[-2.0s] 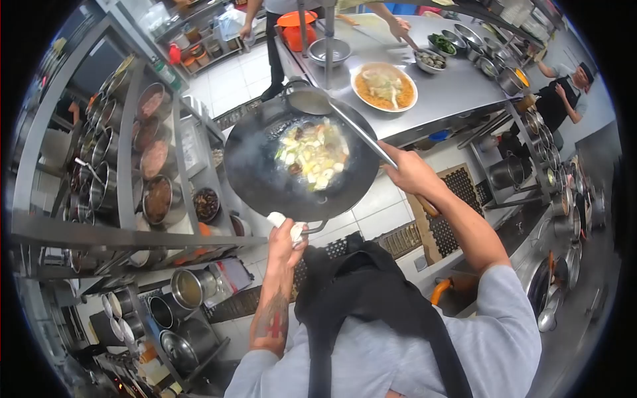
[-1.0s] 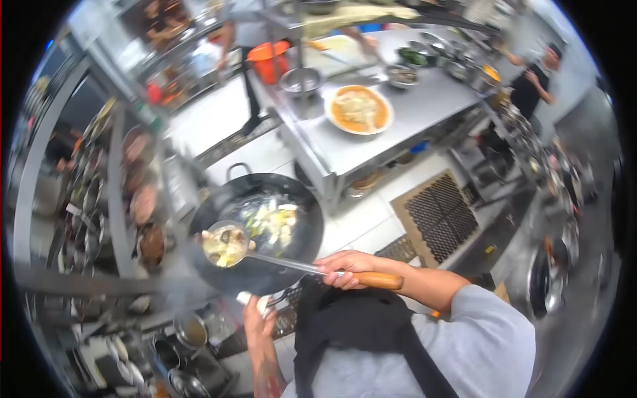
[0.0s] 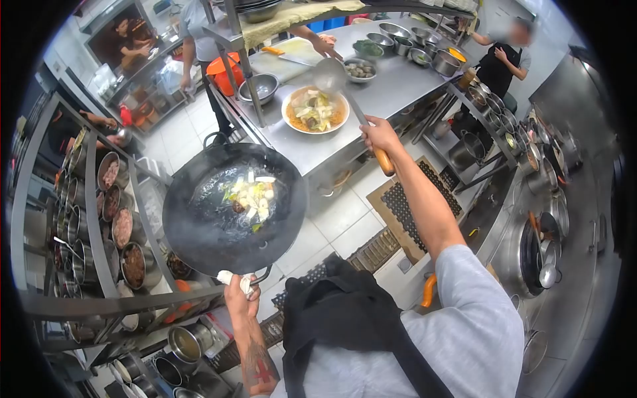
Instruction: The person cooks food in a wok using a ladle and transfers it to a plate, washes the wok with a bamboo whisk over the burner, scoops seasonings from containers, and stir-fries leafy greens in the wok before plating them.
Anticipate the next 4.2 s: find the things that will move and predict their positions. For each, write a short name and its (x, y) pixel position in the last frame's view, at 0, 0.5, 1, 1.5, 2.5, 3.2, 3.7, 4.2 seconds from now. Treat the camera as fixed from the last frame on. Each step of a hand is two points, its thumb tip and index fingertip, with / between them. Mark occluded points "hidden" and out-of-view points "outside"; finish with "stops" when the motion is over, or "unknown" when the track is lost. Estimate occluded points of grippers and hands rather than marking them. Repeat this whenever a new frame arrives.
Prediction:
black wok: (235, 209) (214, 230) (219, 249) (222, 241) (227, 230) (230, 247) (214, 244) (245, 244)
steel ladle with wooden handle: (356, 111) (287, 194) (244, 269) (292, 205) (315, 158) (250, 266) (282, 222) (275, 261)
small white cloth: (235, 281) (225, 290) (227, 292) (228, 307) (230, 292) (234, 289) (226, 301) (241, 295)
left hand: (237, 272)/(242, 274) (230, 284)/(231, 282) (234, 285)/(234, 287) (232, 301)/(240, 303) (234, 286)/(238, 288) (241, 282)/(242, 285) (235, 294)/(234, 294) (248, 292)/(252, 293)
right hand: (362, 128)/(364, 119) (316, 212)/(308, 193) (278, 275)/(267, 268) (319, 221)/(311, 208) (341, 179)/(332, 170) (295, 269)/(280, 271) (308, 237)/(298, 218) (316, 262)/(300, 262)

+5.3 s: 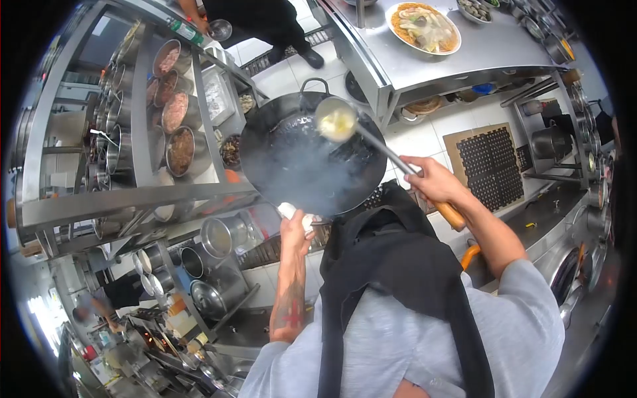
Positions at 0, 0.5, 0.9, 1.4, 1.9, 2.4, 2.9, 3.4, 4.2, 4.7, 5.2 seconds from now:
black wok: (313, 154) (311, 151) (301, 157) (310, 138) (321, 140) (355, 98) (410, 101) (411, 152) outside outside outside
steel ladle with wooden handle: (386, 152) (338, 173) (373, 152) (345, 171) (424, 122) (482, 46) (496, 22) (476, 55) outside outside outside
small white cloth: (293, 213) (299, 196) (280, 215) (290, 189) (286, 216) (316, 181) (355, 162) (351, 182) (422, 370) (427, 378) (428, 376)
left hand: (302, 211)/(305, 212) (309, 192)/(309, 194) (288, 211)/(291, 212) (304, 189)/(300, 188) (295, 213)/(301, 214) (327, 180)/(328, 180) (367, 172)/(367, 165) (358, 199)/(361, 189) (422, 377)/(414, 377) (425, 384)/(420, 384) (425, 382)/(421, 382)
right hand: (409, 181)/(403, 163) (383, 190)/(366, 184) (401, 178)/(392, 158) (377, 185)/(363, 174) (451, 159)/(441, 138) (499, 85)/(496, 59) (502, 81)/(508, 51) (491, 74)/(484, 72) outside outside outside

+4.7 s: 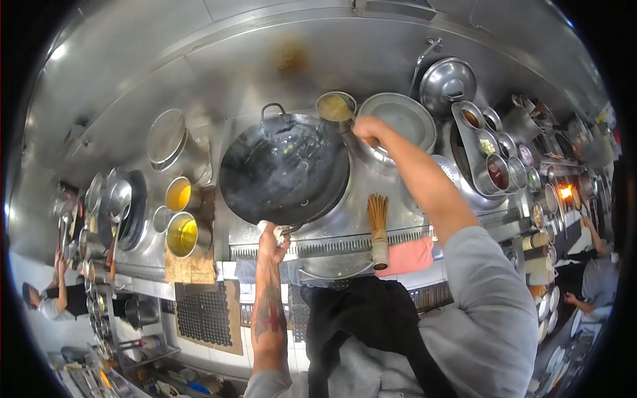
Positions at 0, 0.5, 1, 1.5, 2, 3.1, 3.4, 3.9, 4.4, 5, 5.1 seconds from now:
steel ladle with wooden handle: (354, 121) (411, 153) (385, 198) (428, 153) (401, 165) (406, 137) (339, 180) (272, 165) (281, 197) (259, 222) (261, 216)
small white cloth: (271, 229) (271, 229) (275, 225) (263, 265) (265, 272) stops
bamboo whisk: (378, 231) (378, 231) (378, 231) (378, 231) (378, 231) (378, 231) (378, 231) (378, 231) (312, 155) (280, 181) (281, 158)
left hand: (273, 221)/(280, 224) (274, 222)/(278, 225) (278, 219)/(283, 221) (268, 264)/(254, 268) (304, 230)/(296, 231) (303, 253)/(298, 244) (317, 267)/(326, 253) (274, 236)/(277, 229) (252, 252)/(254, 254) (231, 257)/(234, 263) (232, 252)/(235, 257)
right hand: (361, 135)/(363, 137) (407, 165)/(399, 166) (384, 262)/(372, 252) (425, 198)/(430, 194) (418, 206)/(400, 209) (421, 172)/(398, 173) (350, 202)/(333, 208) (377, 202)/(381, 194) (330, 172)/(329, 152) (290, 174)/(292, 168) (297, 174)/(297, 165)

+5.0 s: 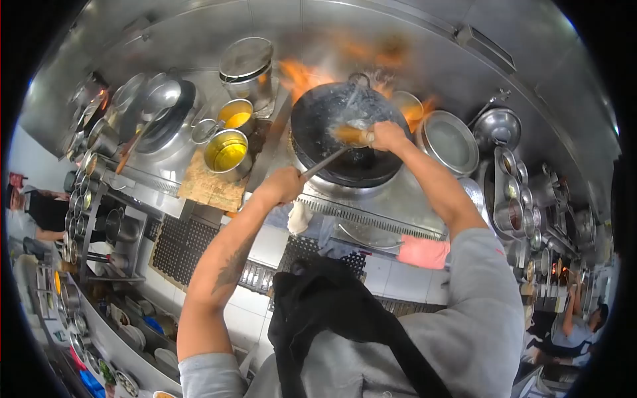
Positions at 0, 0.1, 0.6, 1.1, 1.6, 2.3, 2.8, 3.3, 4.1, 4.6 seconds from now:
steel ladle with wooden handle: (320, 165) (322, 161) (319, 155) (321, 120) (347, 140) (416, 248) (421, 245) stops
small white cloth: (299, 218) (299, 218) (299, 218) (299, 218) (299, 218) (299, 218) (297, 208) (312, 206) (331, 173) (316, 166)
bamboo whisk: (358, 136) (365, 119) (366, 142) (441, 147) (579, 184) (473, 238) (421, 181) (344, 161) (336, 97) (329, 136)
left hand: (305, 177)/(298, 186) (304, 174)/(299, 182) (295, 169)/(287, 169) (301, 113)/(300, 102) (315, 196)/(305, 199) (408, 282)/(399, 280) (308, 212)/(288, 207) (313, 197)/(321, 195) (342, 169)/(344, 174) (327, 163)/(324, 170)
right hand: (377, 132)/(378, 129) (380, 136)/(380, 130) (376, 154)/(379, 149) (452, 165)/(451, 163) (561, 188)/(572, 173) (470, 256)/(482, 246) (421, 210)/(438, 192) (365, 167)/(360, 155) (339, 111)/(343, 112) (337, 144)/(342, 142)

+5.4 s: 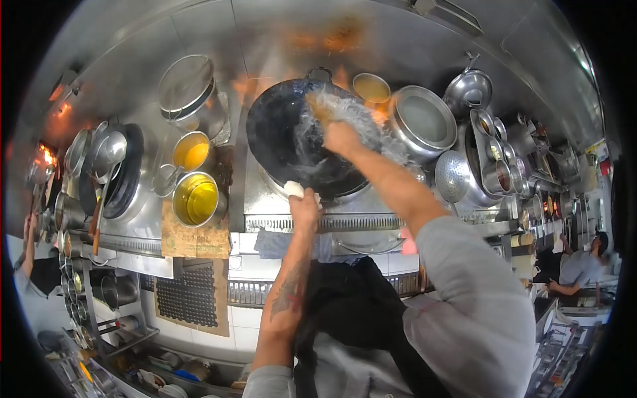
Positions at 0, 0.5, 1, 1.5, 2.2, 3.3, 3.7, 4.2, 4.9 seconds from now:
black wok: (314, 137) (314, 137) (315, 136) (299, 146) (348, 137) (319, 149) stops
small white cloth: (298, 190) (295, 190) (294, 189) (255, 185) (331, 202) (299, 228) (303, 245) stops
bamboo whisk: (321, 111) (320, 144) (346, 164) (347, 189) (362, 157) (409, 224) stops
left hand: (311, 188)/(308, 193) (308, 185)/(308, 191) (308, 188)/(309, 191) (268, 188)/(266, 192) (341, 220)/(323, 206) (304, 227)/(291, 237) (280, 292)/(273, 289) outside outside
right hand: (330, 142)/(333, 139) (340, 162)/(333, 154) (368, 184)/(362, 173) (378, 211)/(368, 202) (369, 190)/(366, 192) (393, 284)/(398, 271) (349, 313)/(338, 303) (324, 349)/(309, 346) outside

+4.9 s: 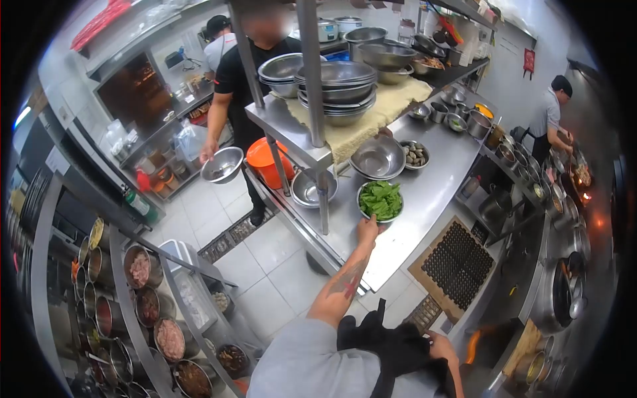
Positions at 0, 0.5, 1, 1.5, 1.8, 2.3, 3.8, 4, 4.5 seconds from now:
steel bowl of leafy greens: (380, 201) (378, 244) (374, 254) (376, 248) (373, 239) (372, 240) hidden (391, 257) (391, 257)
left hand: (374, 214)/(376, 218) (366, 257)/(367, 259) (364, 270)/(363, 270) (362, 267)/(358, 270) (363, 262)/(351, 259) (350, 275)/(345, 273) outside outside (452, 397)/(452, 390)
right hand: (427, 343)/(429, 330) (402, 280)/(413, 243) (375, 258)/(362, 246) (369, 262)/(362, 243) (378, 252)/(357, 229) (384, 239)/(386, 211) outside outside outside

